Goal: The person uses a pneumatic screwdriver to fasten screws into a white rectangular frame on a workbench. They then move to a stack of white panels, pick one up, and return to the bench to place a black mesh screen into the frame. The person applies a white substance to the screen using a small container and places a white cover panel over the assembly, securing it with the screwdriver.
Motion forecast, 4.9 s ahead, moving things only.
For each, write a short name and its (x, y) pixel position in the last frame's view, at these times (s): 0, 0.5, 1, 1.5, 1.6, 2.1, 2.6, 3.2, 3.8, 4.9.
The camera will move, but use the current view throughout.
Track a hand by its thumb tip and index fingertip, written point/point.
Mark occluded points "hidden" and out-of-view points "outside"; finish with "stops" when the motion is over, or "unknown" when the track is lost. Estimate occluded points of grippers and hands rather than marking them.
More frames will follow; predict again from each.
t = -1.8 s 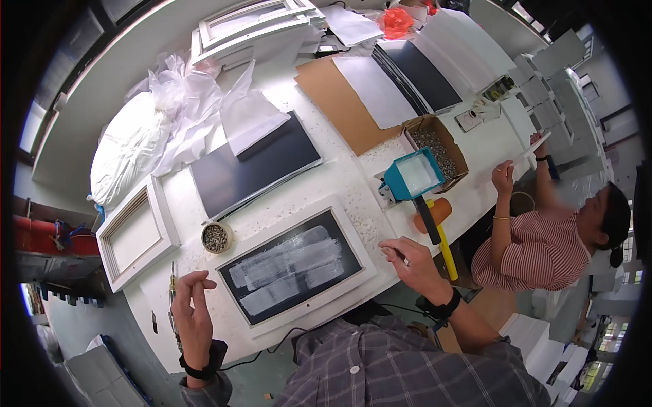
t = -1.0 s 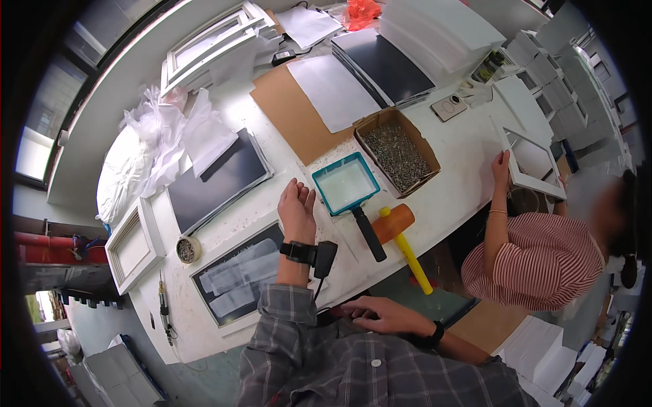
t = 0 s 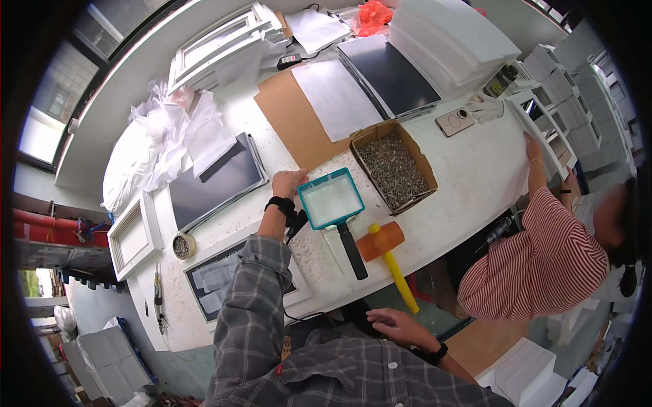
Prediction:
white cover panel with brown back: (301, 117) (300, 118) (291, 120) (214, 197) (212, 216) (193, 213) (281, 127) (309, 195) (319, 178) (381, 295)
left hand: (305, 168)/(305, 178) (307, 170)/(297, 170) (268, 167)/(266, 168) (199, 282)/(201, 282) (206, 300)/(208, 300) (195, 308)/(193, 290) (199, 313)/(200, 306) (207, 318)/(194, 303) (203, 333)/(194, 320) (222, 364)/(223, 336)
right hand: (376, 326)/(370, 314) (376, 324)/(371, 312) (375, 321)/(369, 308) (319, 301)/(314, 273) (293, 299)/(279, 269) (248, 239)/(224, 213) (297, 199)/(303, 181) (343, 306)/(369, 296) (340, 289)/(353, 278) (425, 330)/(425, 315)

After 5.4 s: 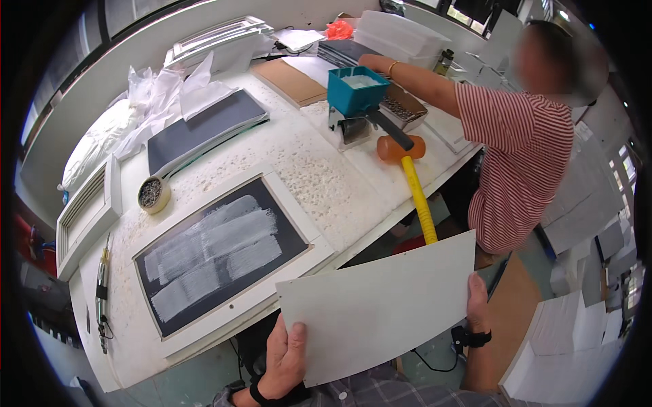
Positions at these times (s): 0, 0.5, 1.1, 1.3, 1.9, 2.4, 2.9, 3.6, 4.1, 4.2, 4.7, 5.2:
white cover panel with brown back: (385, 308) (333, 310) (265, 236) (253, 238) (247, 240) (215, 254) (218, 263) (220, 260) (216, 256) stops
left hand: (297, 324)/(303, 305) (231, 318)/(246, 301) (155, 355)/(148, 340) (161, 351)/(155, 339) (162, 355)/(159, 344) (180, 357)/(162, 340) (183, 360)/(171, 343) (178, 366)/(164, 343) (260, 229)/(250, 186) (261, 220)/(249, 183) (253, 219)/(250, 183) (257, 216)/(254, 182)
right hand: (471, 275)/(456, 277) (434, 268)/(413, 269) (338, 184)/(331, 157) (309, 181)/(307, 158) (291, 183)/(289, 162) (291, 181)/(289, 160) (284, 199)/(281, 174) (276, 221)/(275, 192) (274, 222)/(274, 195) (271, 225)/(270, 196) (282, 258)/(282, 225) (276, 251)/(271, 219)

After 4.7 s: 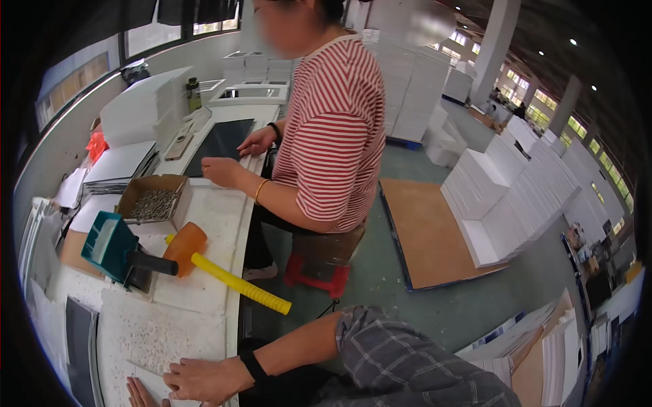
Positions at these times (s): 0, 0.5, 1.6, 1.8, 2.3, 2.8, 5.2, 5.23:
right hand: outside/(179, 397) outside/(172, 394) (214, 403)/(178, 390) outside/(174, 399) outside unknown

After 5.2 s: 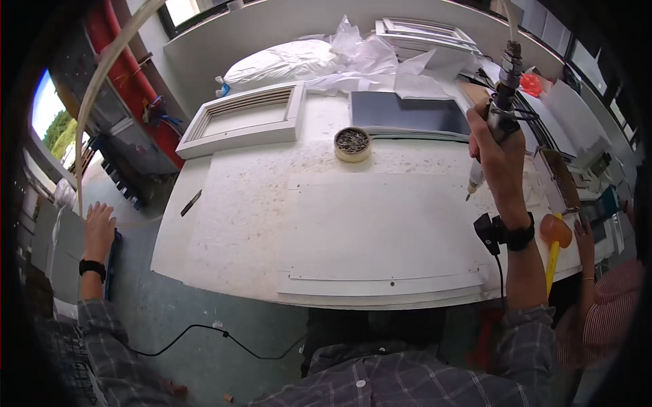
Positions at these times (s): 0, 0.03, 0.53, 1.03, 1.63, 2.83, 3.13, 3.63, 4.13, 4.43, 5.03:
silver pneumatic screwdriver: (495, 122) (504, 121) (530, 137) (528, 141) (527, 141) (522, 141) (522, 140) (520, 142) (539, 142) (544, 189) (555, 218)
small bunch of screws: hidden hidden hidden hidden hidden (338, 137) (341, 134) (387, 197) stops
small metal screw: hidden hidden hidden hidden hidden hidden hidden hidden (380, 199) (399, 268) (435, 279)
left hand: (117, 213)/(116, 202) (110, 202)/(109, 191) (350, 145)/(348, 142) (359, 148)/(367, 141) (365, 158)/(350, 130) (333, 139)/(336, 136) (335, 136)/(335, 134) (380, 203)/(382, 200) (376, 197)/(377, 193) (404, 265)/(404, 264) (440, 280)/(439, 266)
right hand: (486, 119)/(488, 122) (491, 113)/(493, 118) (520, 116)/(520, 121) (519, 124)/(518, 126) (516, 125)/(515, 128) (515, 125)/(512, 128) (513, 126)/(510, 127) (511, 125)/(508, 126) (530, 123)/(526, 124) (557, 153)/(540, 146) (567, 189)/(550, 175)

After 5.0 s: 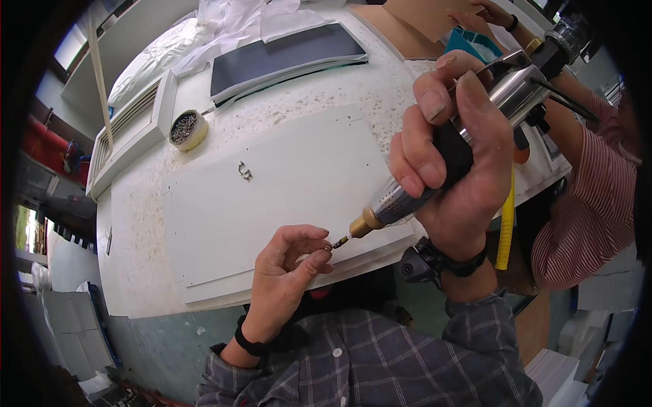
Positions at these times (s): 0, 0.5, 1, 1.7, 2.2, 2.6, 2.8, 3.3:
silver pneumatic screwdriver: (464, 140) (452, 141) (466, 138) (437, 155) (449, 122) (451, 114) (457, 107) (435, 75)
small metal screw: (330, 247) (334, 246) (380, 221) stops
small metal screw: hidden hidden hidden hidden hidden hidden (242, 171) (319, 183)
left hand: (325, 253)/(321, 235) (330, 251)/(326, 230) (363, 229)/(372, 207) (359, 236)/(370, 202) (242, 201)/(236, 187) (241, 187)/(241, 179) (240, 191)/(238, 184) (310, 183)/(303, 178)
right hand: (481, 78)/(433, 61) (471, 80)/(424, 61) (401, 137)/(405, 105) (367, 180)/(384, 163) (438, 82)/(401, 46) (448, 72)/(408, 50) (449, 67)/(412, 46) (455, 19)/outside

